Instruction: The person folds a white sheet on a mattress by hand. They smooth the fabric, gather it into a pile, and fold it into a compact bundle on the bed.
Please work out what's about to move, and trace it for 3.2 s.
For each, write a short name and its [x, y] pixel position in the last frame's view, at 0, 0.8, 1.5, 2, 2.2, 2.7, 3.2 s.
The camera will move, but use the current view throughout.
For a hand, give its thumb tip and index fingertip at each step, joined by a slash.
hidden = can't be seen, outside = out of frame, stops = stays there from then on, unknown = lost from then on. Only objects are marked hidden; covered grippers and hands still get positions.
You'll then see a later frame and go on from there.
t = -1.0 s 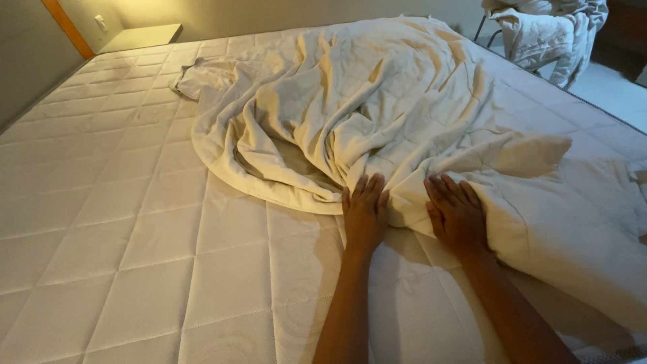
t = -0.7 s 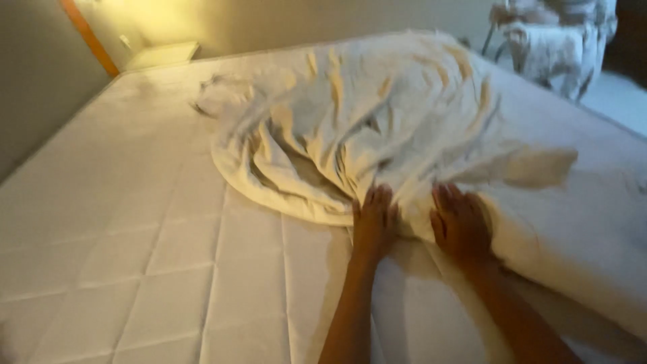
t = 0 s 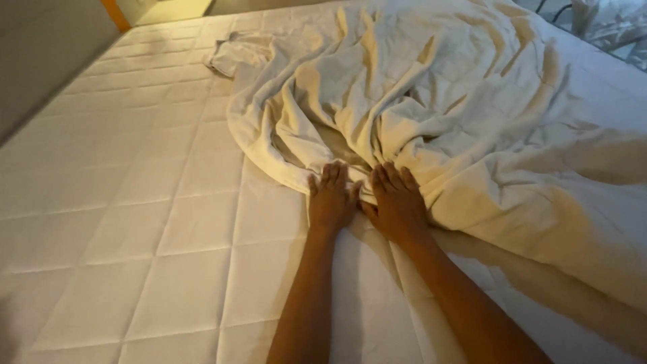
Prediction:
white sheet: [430, 116] [435, 114] [456, 124] [476, 114] [476, 114] [473, 120] [474, 127]
left hand: [359, 183]/[343, 164] [347, 198]/[341, 186] [344, 213]/[336, 190] [413, 218]/[404, 184] [409, 218]/[399, 185] [408, 218]/[400, 187] [404, 221]/[398, 192]
right hand: [363, 202]/[375, 169] [359, 207]/[359, 187] [385, 211]/[384, 189] [422, 192]/[426, 170] [417, 195]/[422, 171] [418, 196]/[423, 173] [418, 200]/[424, 177]

